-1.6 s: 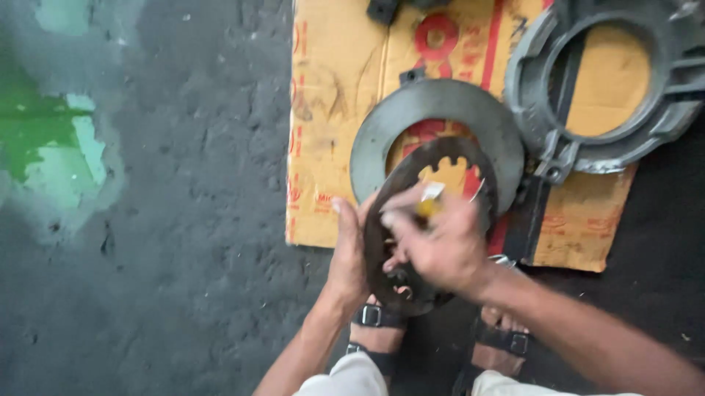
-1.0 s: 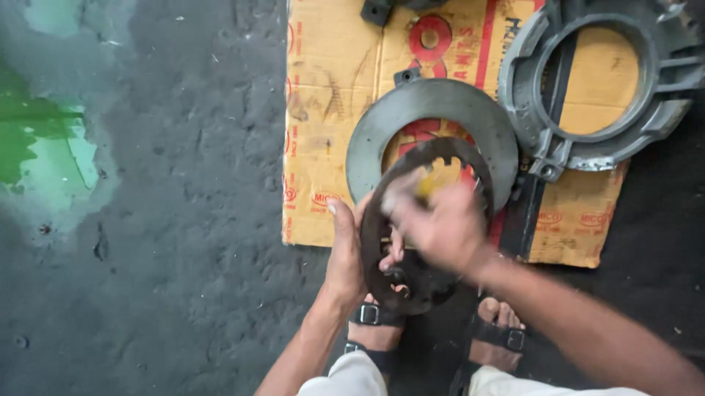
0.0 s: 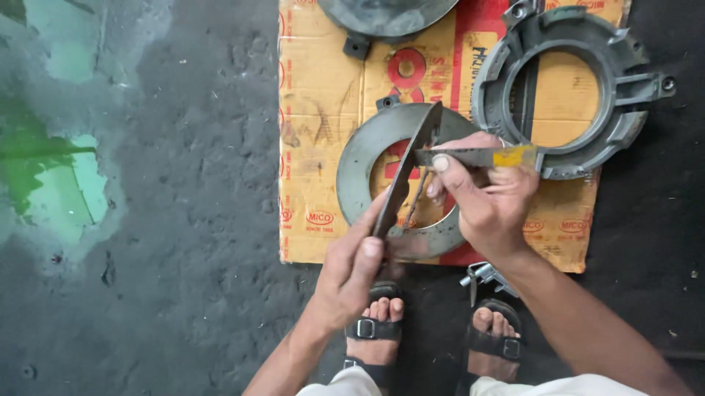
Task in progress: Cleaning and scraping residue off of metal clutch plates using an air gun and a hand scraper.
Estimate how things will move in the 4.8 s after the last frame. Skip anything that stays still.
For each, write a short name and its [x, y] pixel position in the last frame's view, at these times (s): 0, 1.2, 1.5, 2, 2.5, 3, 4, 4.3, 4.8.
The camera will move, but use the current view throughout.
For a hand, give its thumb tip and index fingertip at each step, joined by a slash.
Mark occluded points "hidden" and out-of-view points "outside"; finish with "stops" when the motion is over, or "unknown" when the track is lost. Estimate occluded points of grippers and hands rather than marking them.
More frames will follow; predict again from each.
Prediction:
thin dark toothed spring ring: [410, 181] [407, 153] [415, 151] [405, 155] [396, 160] [403, 163] [406, 162] [398, 157] [400, 151]
flat scraper blade with yellow patch: [476, 157] [462, 102] [474, 76] [456, 90] [435, 104] [561, 61] [462, 118] [422, 102] [428, 119]
left hand: [370, 240]/[389, 188] [360, 152]/[392, 157] [363, 155]/[390, 143] [358, 154]/[387, 148] [349, 151]/[384, 167] [388, 33]/[425, 73] [354, 125]/[380, 99] [334, 121]/[373, 93] [334, 122]/[378, 98]
right hand: [443, 162]/[439, 160] [424, 121]/[418, 111] [430, 116]/[428, 111] [417, 116]/[409, 119] [408, 112]/[400, 111] [530, 67]/[524, 61] [444, 129]/[434, 125] [393, 118]/[389, 114] [386, 141]/[385, 130]

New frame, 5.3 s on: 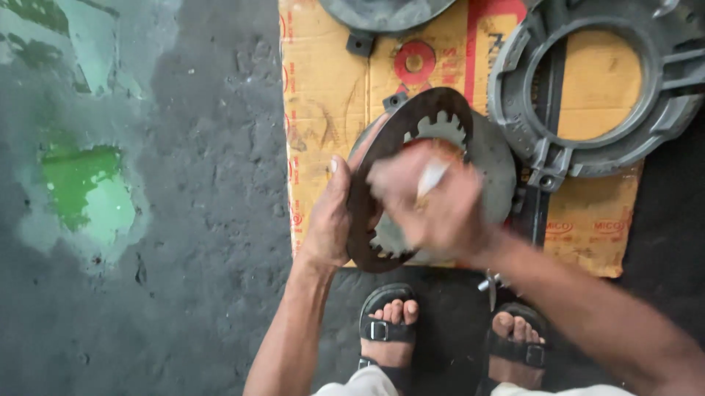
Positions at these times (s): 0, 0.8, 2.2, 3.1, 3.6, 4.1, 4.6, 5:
thin dark toothed spring ring: [410, 179] [412, 184] [447, 193] [407, 180] [390, 169] [393, 168] [398, 181] [401, 172]
flat scraper blade with yellow patch: [416, 196] [466, 122] [573, 66] [549, 123] [392, 164] [377, 201] [374, 250] [442, 111]
left hand: [343, 153]/[389, 128] [361, 168]/[392, 126] [399, 145]/[420, 119] [335, 148]/[375, 115] [309, 166]/[365, 154] [299, 159]/[384, 144] [297, 164]/[380, 150] [337, 185]/[383, 138]
right hand: [399, 183]/[394, 174] [429, 131]/[424, 133] [529, 72]/[524, 83] [511, 132]/[502, 131] [369, 151]/[367, 146] [358, 213]/[348, 201] [367, 224]/[353, 213] [393, 164]/[393, 166]

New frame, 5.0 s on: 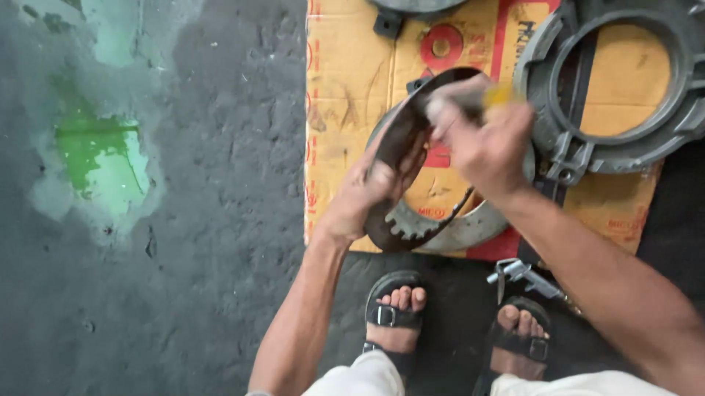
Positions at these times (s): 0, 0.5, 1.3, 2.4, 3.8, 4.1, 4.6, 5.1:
thin dark toothed spring ring: [427, 160] [424, 169] [421, 175] [484, 205] [430, 174] [429, 167] stops
flat scraper blade with yellow patch: [474, 99] [505, 71] [514, 85] [597, 179] [447, 79] [442, 81] [437, 81] [427, 91]
left hand: [365, 168]/[407, 125] [384, 184]/[407, 133] [371, 181]/[403, 144] [427, 262]/[444, 148] [356, 134]/[397, 165] [367, 133]/[400, 169] [364, 135]/[397, 170] [357, 138]/[390, 175]
right hand: [419, 151]/[418, 153] [470, 86]/[463, 107] [483, 87]/[477, 96] [575, 184]/[572, 188] [427, 87]/[423, 107] [413, 96]/[409, 109] [404, 105]/[403, 114] [396, 121]/[397, 124]

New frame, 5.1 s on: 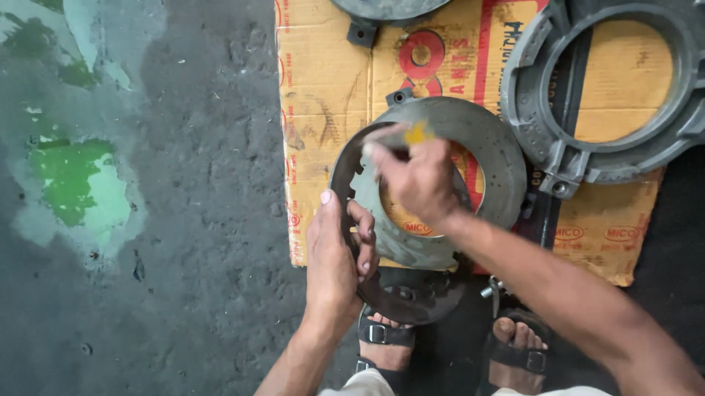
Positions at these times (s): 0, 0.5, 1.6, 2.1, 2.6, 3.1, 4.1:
thin dark toothed spring ring: [399, 223] [394, 242] [357, 237] [334, 239] [325, 233] [320, 229] [311, 215]
flat scraper blade with yellow patch: [399, 136] [409, 125] [458, 207] [446, 253] [445, 254] [449, 250] [608, 269]
left hand: [323, 193]/[362, 231] [311, 200]/[355, 215] [286, 190]/[309, 220] [282, 192]/[305, 219] [277, 200]/[305, 223] [275, 197]/[303, 219] [245, 169]/[284, 195]
right hand: [367, 171]/[368, 172] [392, 131]/[391, 131] [452, 209]/[441, 206] [440, 244]/[438, 242] [433, 244]/[436, 245] [433, 249]/[434, 250] [572, 274]/[566, 269]

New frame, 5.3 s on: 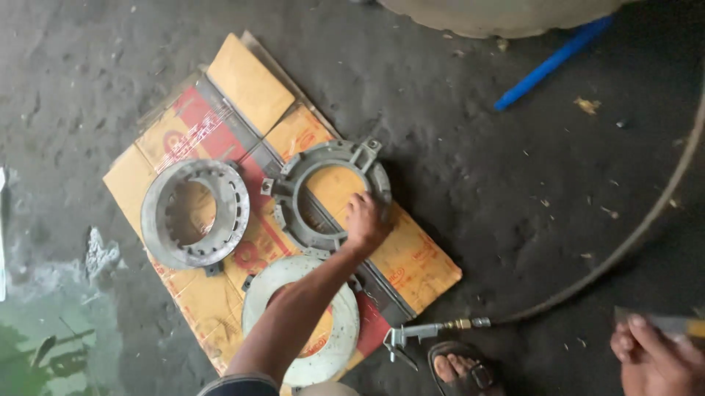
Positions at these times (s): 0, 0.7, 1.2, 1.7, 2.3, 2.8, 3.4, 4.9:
flat scraper blade with yellow patch: [661, 323] [650, 278] [665, 302] [622, 289] [381, 225] [377, 230] [355, 235] [365, 229]
thick ribbed clutch pressure plate: [331, 198] [336, 192] [328, 197] [298, 197] [313, 198] [293, 195] [268, 197] [275, 196]
left hand: [397, 218]/[368, 194] [385, 227]/[377, 202] [376, 236]/[354, 207] [295, 187]/[306, 208] [254, 154]/[285, 166] [226, 172]/[259, 173] [221, 181]/[246, 183] [220, 172]/[243, 178]
right hand: [635, 328]/[630, 332] [625, 281]/[622, 291] [649, 303]/[654, 323] [598, 294]/[592, 295] [376, 231]/[376, 222] [367, 232]/[362, 226] [358, 244]/[346, 231] [364, 234]/[350, 219]

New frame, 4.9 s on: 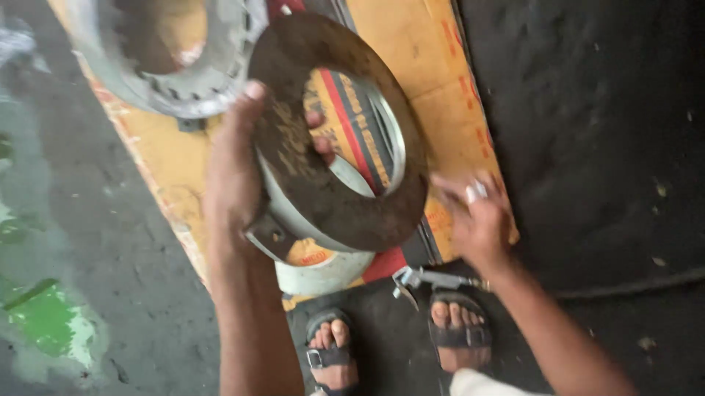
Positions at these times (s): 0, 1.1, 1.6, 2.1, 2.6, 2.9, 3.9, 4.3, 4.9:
flat scraper blade with yellow patch: [454, 196] [438, 135] [441, 152] [433, 151] [471, 240] [479, 254] [564, 280] [502, 306] [428, 275]
thick ribbed clutch pressure plate: [339, 133] [340, 125] [335, 135] [326, 140] [371, 177] [404, 233] [495, 285] [391, 209] [368, 194]
left hand: [251, 84]/[286, 84] [246, 68]/[287, 75] [240, 76]/[281, 86] [240, 92]/[281, 105] [326, 176]/[301, 175] [397, 309]/[382, 234] [364, 324]/[482, 328] [309, 226]/[332, 203] [231, 208]/[279, 139]
right hand: [447, 198]/[437, 177] [438, 149]/[427, 132] [438, 143]/[421, 127] [439, 156]/[424, 140] [461, 241]/[456, 223] [478, 264]/[472, 247] [561, 281]/[554, 265] [494, 302]/[484, 284] [433, 282]/[426, 258]

